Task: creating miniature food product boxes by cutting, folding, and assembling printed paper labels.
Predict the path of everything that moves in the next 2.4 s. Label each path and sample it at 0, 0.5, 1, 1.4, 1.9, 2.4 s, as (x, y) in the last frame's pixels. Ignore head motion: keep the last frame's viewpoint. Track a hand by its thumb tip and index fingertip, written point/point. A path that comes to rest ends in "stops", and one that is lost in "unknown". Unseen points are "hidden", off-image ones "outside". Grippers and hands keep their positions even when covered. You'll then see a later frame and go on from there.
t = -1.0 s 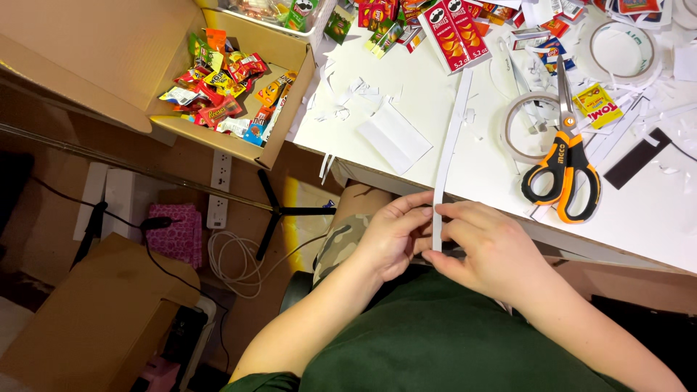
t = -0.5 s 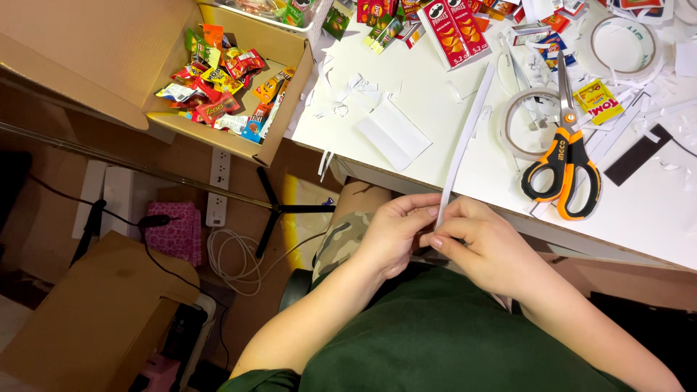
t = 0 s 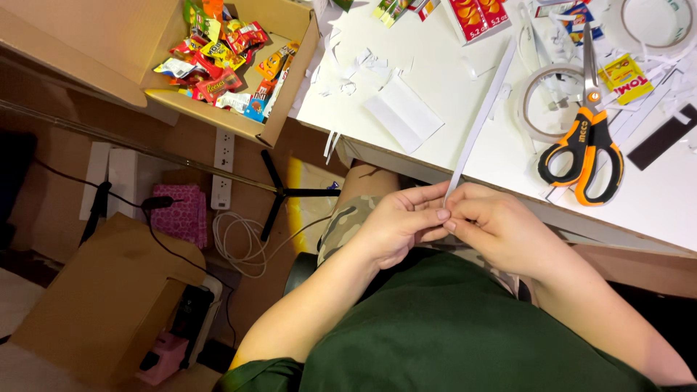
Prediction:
long white paper strip: (480, 122) (485, 129) (466, 157) (449, 173) (442, 176) (451, 173)
white tape backing strip: hidden hidden (467, 187) (508, 152) (559, 128) (551, 144)
left hand: (451, 213)/(452, 185) (448, 230)/(453, 188) (414, 236)/(433, 203) (368, 234)/(391, 204) (355, 227)/(373, 201) (389, 228)/(403, 212)
right hand: (447, 224)/(461, 236) (447, 225)/(460, 236) (492, 187)/(495, 196) (583, 132)/(584, 135) (684, 94)/(654, 100) (623, 124)/(638, 110)

